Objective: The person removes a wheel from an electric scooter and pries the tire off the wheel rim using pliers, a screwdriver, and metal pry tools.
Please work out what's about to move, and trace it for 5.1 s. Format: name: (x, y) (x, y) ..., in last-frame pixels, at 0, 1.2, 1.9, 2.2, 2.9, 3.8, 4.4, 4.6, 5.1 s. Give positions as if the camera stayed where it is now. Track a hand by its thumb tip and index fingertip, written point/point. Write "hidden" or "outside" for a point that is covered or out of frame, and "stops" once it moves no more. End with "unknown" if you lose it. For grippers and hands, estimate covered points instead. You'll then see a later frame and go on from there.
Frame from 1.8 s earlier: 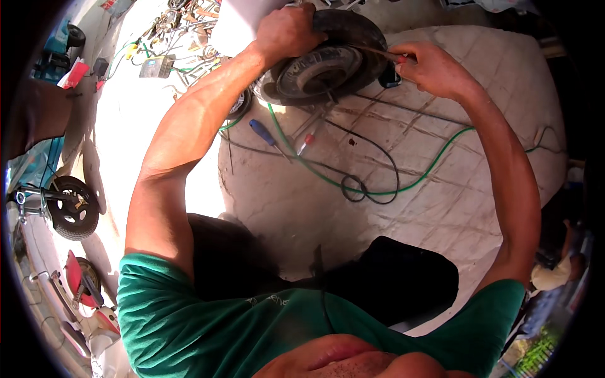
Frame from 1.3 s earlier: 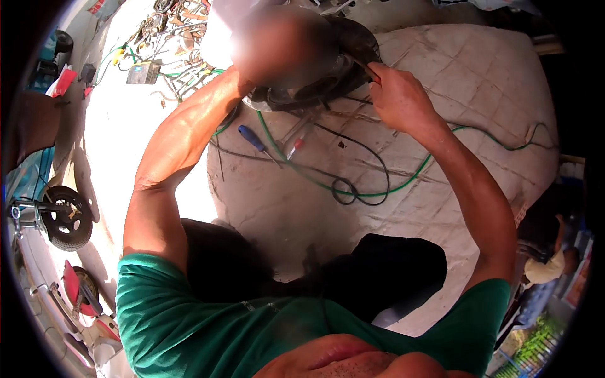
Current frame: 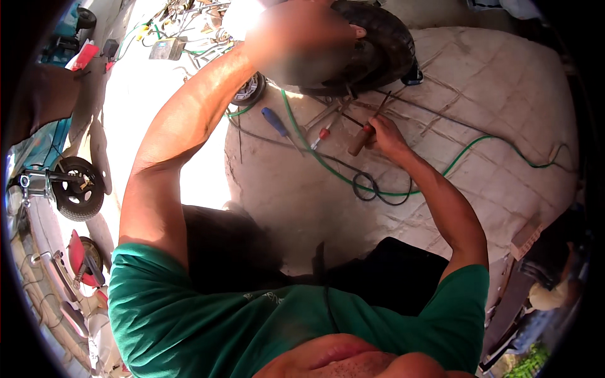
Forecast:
scooter wheel with black tire: (352, 49) (338, 55) (342, 55) (342, 56) (337, 52) (355, 53) (350, 56) (351, 56) (345, 55)
screwdriver with red-brown handle: (369, 128) (390, 37) (375, 73) (358, 73) (376, 71) (403, 67) (415, 122) (412, 69) (403, 71)
left hand: (360, 30)/outside (336, 23)/(345, 4) (340, 37)/(347, 2) (350, 40)/(348, 0) (282, 77)/(258, 52) (340, 49)/(313, 25) (339, 41)/(308, 15) (336, 40)/(306, 15) (339, 42)/(312, 19)
right hand: (369, 121)/(366, 121) (397, 40)/(392, 40) (372, 86)/(380, 79) (361, 89)/(372, 87) (383, 92)/(390, 91) (399, 70)/(399, 76) (420, 136)/(423, 134) (426, 85)/(427, 75) (394, 58)/(405, 59)

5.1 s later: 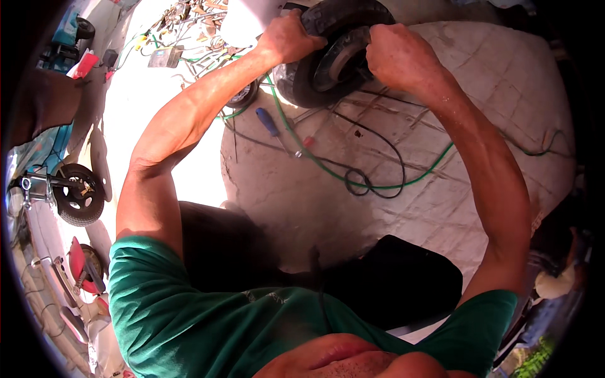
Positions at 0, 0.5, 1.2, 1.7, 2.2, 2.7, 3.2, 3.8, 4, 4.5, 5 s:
scooter wheel with black tire: (333, 53) (343, 54) (344, 58) (341, 64) (342, 59) (339, 58) (343, 62) (341, 61) (342, 61) (341, 58) (337, 55)
screwdriver with red-brown handle: (386, 64) (381, 67) (367, 81) (373, 134) (361, 82) (369, 80) (374, 79) (374, 100) (377, 92) (355, 72) (350, 86)
left hand: (326, 41)/(301, 21) (337, 48)/(299, 24) (341, 42)/(315, 16) (337, 46)/(309, 13) (313, 75)/(284, 43) (313, 73)/(290, 47) (319, 79)/(282, 50) (317, 69)/(283, 25) (317, 67)/(289, 34) (317, 63)/(302, 35) (316, 70)/(294, 45)
right hand: (376, 50)/(387, 51) (384, 78)/(389, 64) (352, 92)/(356, 95) (371, 156)/(375, 150) (372, 98)/(372, 81) (354, 81)/(353, 74) (371, 95)/(377, 87) (375, 109)/(381, 102) (383, 104)/(387, 89) (368, 82)/(370, 72) (357, 105)/(366, 97)

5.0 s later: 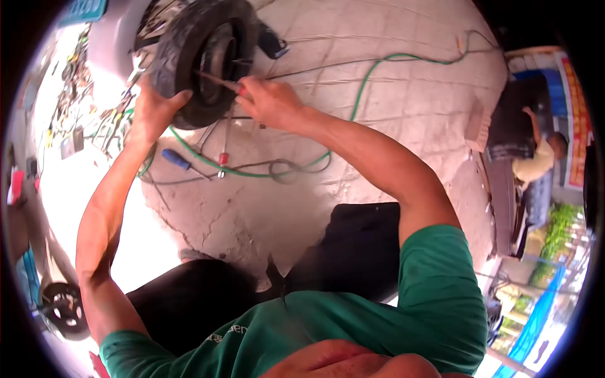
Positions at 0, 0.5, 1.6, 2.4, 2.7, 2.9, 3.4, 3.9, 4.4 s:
scooter wheel with black tire: (205, 62) (227, 46) (191, 86) (193, 81) (195, 79) (194, 83) (194, 82) (189, 97) (183, 87)
screwdriver with red-brown handle: (229, 85) (227, 90) (283, 106) (242, 103) (244, 100) (228, 106) (241, 116) (280, 143) (281, 154)
left hand: (190, 88)/(164, 75) (189, 93)/(160, 72) (189, 103)/(161, 79) (187, 111)/(163, 92) (188, 112)/(164, 94) (195, 115)/(169, 106) (174, 120)/(150, 108) (186, 66)/(156, 46) (162, 98)/(139, 73)
right hand: (243, 99)/(250, 87) (234, 102)/(241, 98) (302, 114)/(308, 108) (254, 109)/(262, 101) (252, 107)/(262, 104) (233, 113)/(249, 113) (253, 122)/(270, 118) (288, 138)/(302, 134) outside/(259, 9)

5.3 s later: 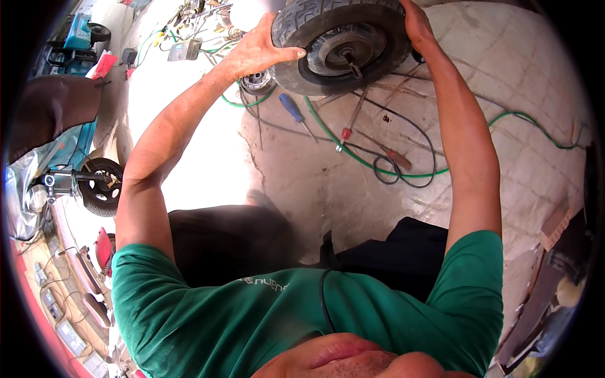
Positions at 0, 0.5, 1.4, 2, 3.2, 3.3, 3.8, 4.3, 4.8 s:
left hand: (299, 51)/(279, 16) (319, 48)/(291, 17) outside (486, 126)/(515, 76) (230, 79)/(230, 79) (218, 64)/(215, 65) (234, 20)/(208, 18) (239, 14)/(234, 12) (262, 63)/(256, 50)
right hand: outside (413, 1)/(396, 2) (462, 49)/(447, 56) (455, 9)/outside (409, 112)/(421, 90) (403, 110)/(417, 89) (400, 113)/(416, 96) stops

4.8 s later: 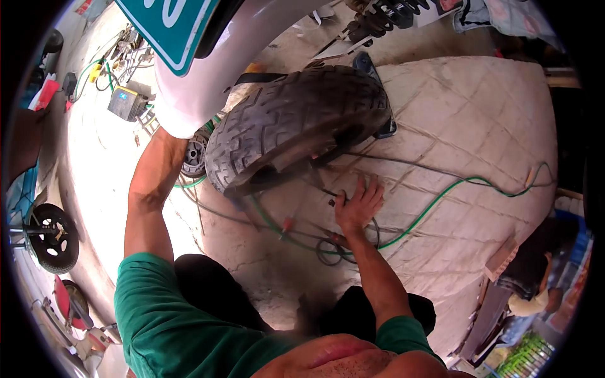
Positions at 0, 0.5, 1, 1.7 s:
small grey box with yellow edge: (127, 104) (127, 104) (122, 106) (144, 78)
left hand: (197, 143)/(192, 120) (231, 102)/(229, 80) (118, 108)/(112, 121) (166, 87)/(145, 80)

